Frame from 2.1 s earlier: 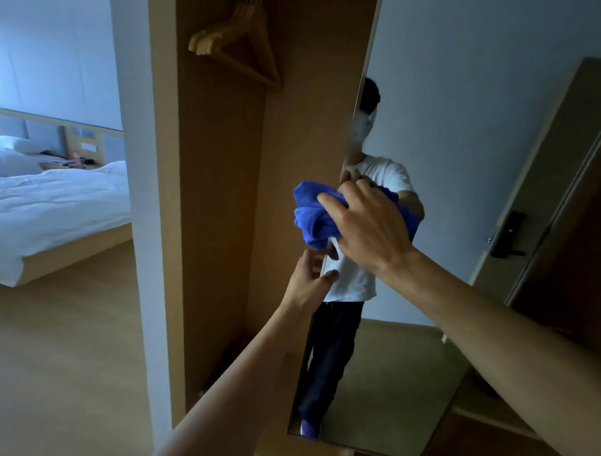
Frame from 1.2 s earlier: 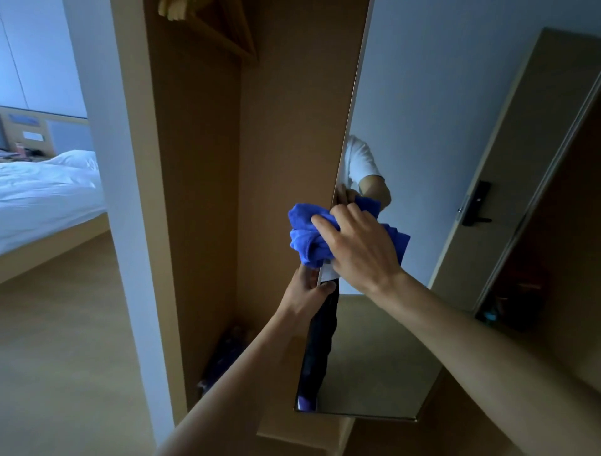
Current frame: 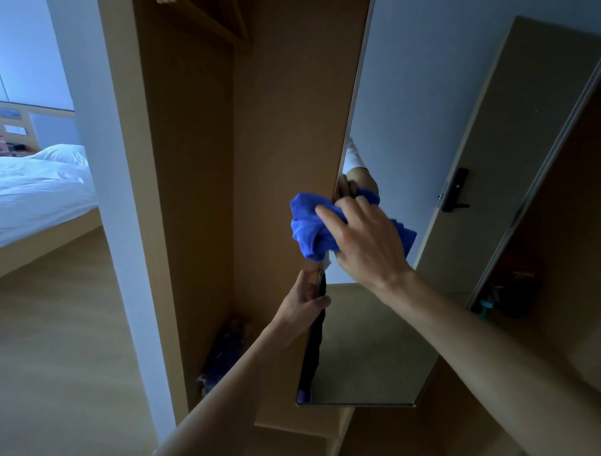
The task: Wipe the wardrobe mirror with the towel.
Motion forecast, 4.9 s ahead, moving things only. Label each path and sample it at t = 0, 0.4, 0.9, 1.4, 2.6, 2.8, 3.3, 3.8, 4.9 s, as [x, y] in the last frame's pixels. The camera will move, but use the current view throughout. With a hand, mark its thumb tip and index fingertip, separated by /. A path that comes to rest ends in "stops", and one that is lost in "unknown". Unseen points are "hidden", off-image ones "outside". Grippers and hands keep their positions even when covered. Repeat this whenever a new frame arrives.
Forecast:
blue towel: [324, 227] [320, 241] [315, 275] [308, 295] [301, 339] [300, 358] [311, 314] [299, 362] [297, 386]
left hand: [331, 301]/[323, 268] [323, 307]/[321, 276] [319, 326]/[315, 295] [315, 351]/[307, 323] [300, 377]/[307, 365] [301, 387]/[305, 378] [300, 396]/[301, 362] [302, 402]/[301, 382] [278, 387]/[295, 387]
right hand: [348, 238]/[329, 209] [339, 251]/[323, 224] [332, 285]/[316, 257] [325, 301]/[310, 276] [316, 345]/[303, 323] [314, 364]/[301, 342] [329, 322]/[314, 295] [316, 373]/[302, 346] [312, 402]/[298, 369]

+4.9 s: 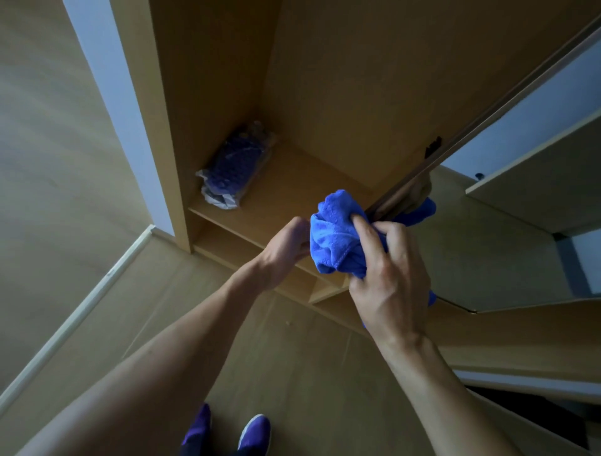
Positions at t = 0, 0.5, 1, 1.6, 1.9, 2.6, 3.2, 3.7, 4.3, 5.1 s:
blue towel: [347, 239] [364, 225] [338, 248] [337, 255] [323, 258] [317, 269] [322, 285] [339, 285] [339, 288] [323, 283]
left hand: [311, 226]/[339, 237] [334, 159]/[357, 205] [366, 164]/[369, 202] [369, 193]/[368, 211] [369, 195]/[369, 204] [371, 204]/[369, 211] [354, 220]/[353, 233] [351, 219]/[350, 232] [348, 221]/[347, 233] [349, 223]/[335, 242]
right hand: [363, 268]/[362, 216] [380, 255]/[377, 201] [348, 262]/[347, 228] [354, 256]/[351, 231] [334, 273]/[333, 240] [326, 282]/[327, 252] [327, 277]/[314, 266] [352, 275]/[352, 264] [348, 277]/[350, 270] [335, 270]/[323, 265]

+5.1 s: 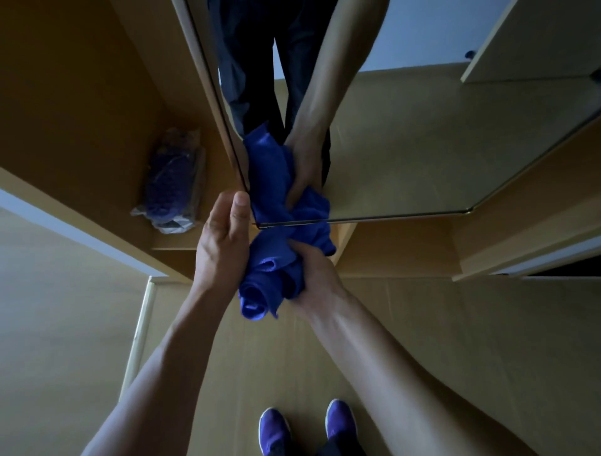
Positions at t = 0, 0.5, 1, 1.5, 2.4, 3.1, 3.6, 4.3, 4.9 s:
blue towel: [277, 264] [364, 257] [385, 260] [383, 257] [433, 256] [485, 254] [489, 259] [562, 226] [473, 267]
left hand: [240, 190]/[249, 217] [236, 190]/[249, 212] [310, 213]/[301, 219] [343, 211]/[355, 214] [350, 213]/[357, 211] [480, 236]/[468, 225] outside outside outside
right hand: [279, 245]/[271, 244] [371, 240]/[366, 238] [394, 237]/[380, 234] [388, 236]/[376, 233] [434, 237]/[425, 235] [497, 232]/[496, 226] [504, 231]/[501, 222] [575, 198]/[574, 184] [488, 248]/[484, 249]

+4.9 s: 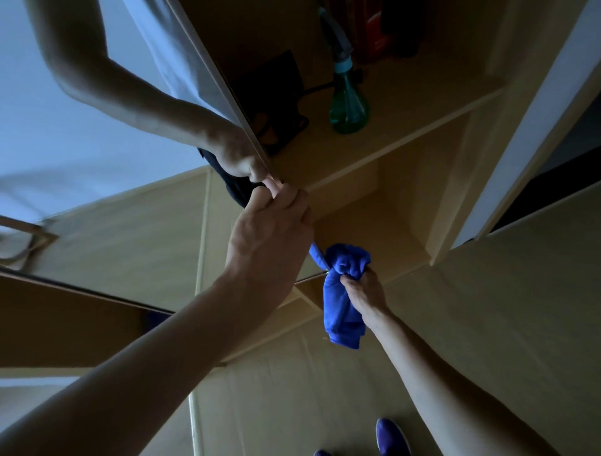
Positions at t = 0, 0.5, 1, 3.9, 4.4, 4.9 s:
blue towel: [343, 292] [331, 261] [338, 277] hidden [286, 149] outside
left hand: [285, 228]/[291, 220] [292, 226]/[293, 213] [271, 189]/[273, 179] outside unknown
right hand: [344, 276]/[348, 274] [330, 240]/[335, 246] [334, 255]/[341, 258] unknown

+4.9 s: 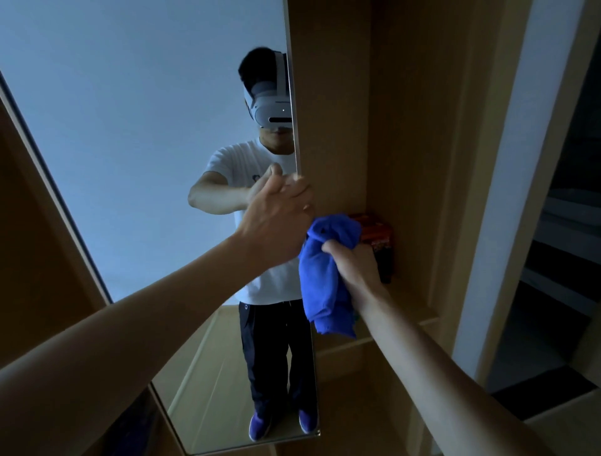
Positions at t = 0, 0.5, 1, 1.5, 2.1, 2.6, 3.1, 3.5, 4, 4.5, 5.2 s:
blue towel: [327, 272] [329, 298] [320, 215] [326, 275] [319, 180] [326, 232] [313, 128] [324, 189] [310, 92] [319, 130] [310, 15]
left hand: [303, 217]/[306, 211] [296, 193]/[296, 198] [292, 158]/[304, 151] [286, 138]/[291, 142] [280, 119]/[298, 102] [282, 92]/[293, 95] [278, 73]/[286, 71] [281, 36]/[291, 33] [274, 24]/[293, 12] outside outside
right hand: [325, 246]/[324, 254] [325, 273]/[325, 280] [320, 189]/[320, 194] [322, 245]/[324, 253] [317, 153]/[317, 162] [322, 200]/[325, 212] [312, 96]/[314, 104] [317, 155]/[322, 161] [309, 60]/[310, 66] [310, 99]/[317, 95] outside

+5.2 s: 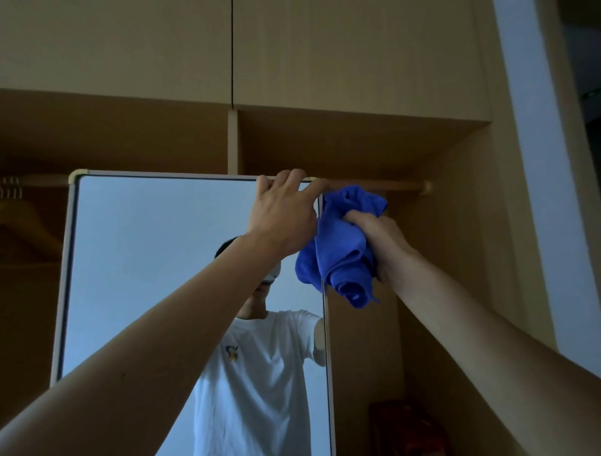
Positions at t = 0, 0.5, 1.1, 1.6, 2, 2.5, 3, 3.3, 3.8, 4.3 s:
blue towel: [345, 244] [349, 280] [348, 188] [318, 173] [249, 175] [263, 177] [149, 181] [206, 180] [92, 189] [59, 241]
left hand: [310, 203]/[325, 174] [305, 199]/[311, 165] [296, 196]/[306, 165] [203, 173]/[215, 171] [186, 173]/[198, 182] [117, 173]/[129, 166] [103, 195]/[101, 150] [100, 209]/[84, 168] [97, 249]/[94, 206] [85, 289]/[90, 250]
right hand: [340, 221]/[342, 220] [344, 255]/[344, 261] [332, 167]/[340, 173] [295, 161]/[316, 162] [222, 155]/[245, 158] [237, 159]/[258, 160] [120, 155]/[143, 155] [177, 157]/[201, 152] [60, 164]/[78, 158] [34, 225]/[38, 211]

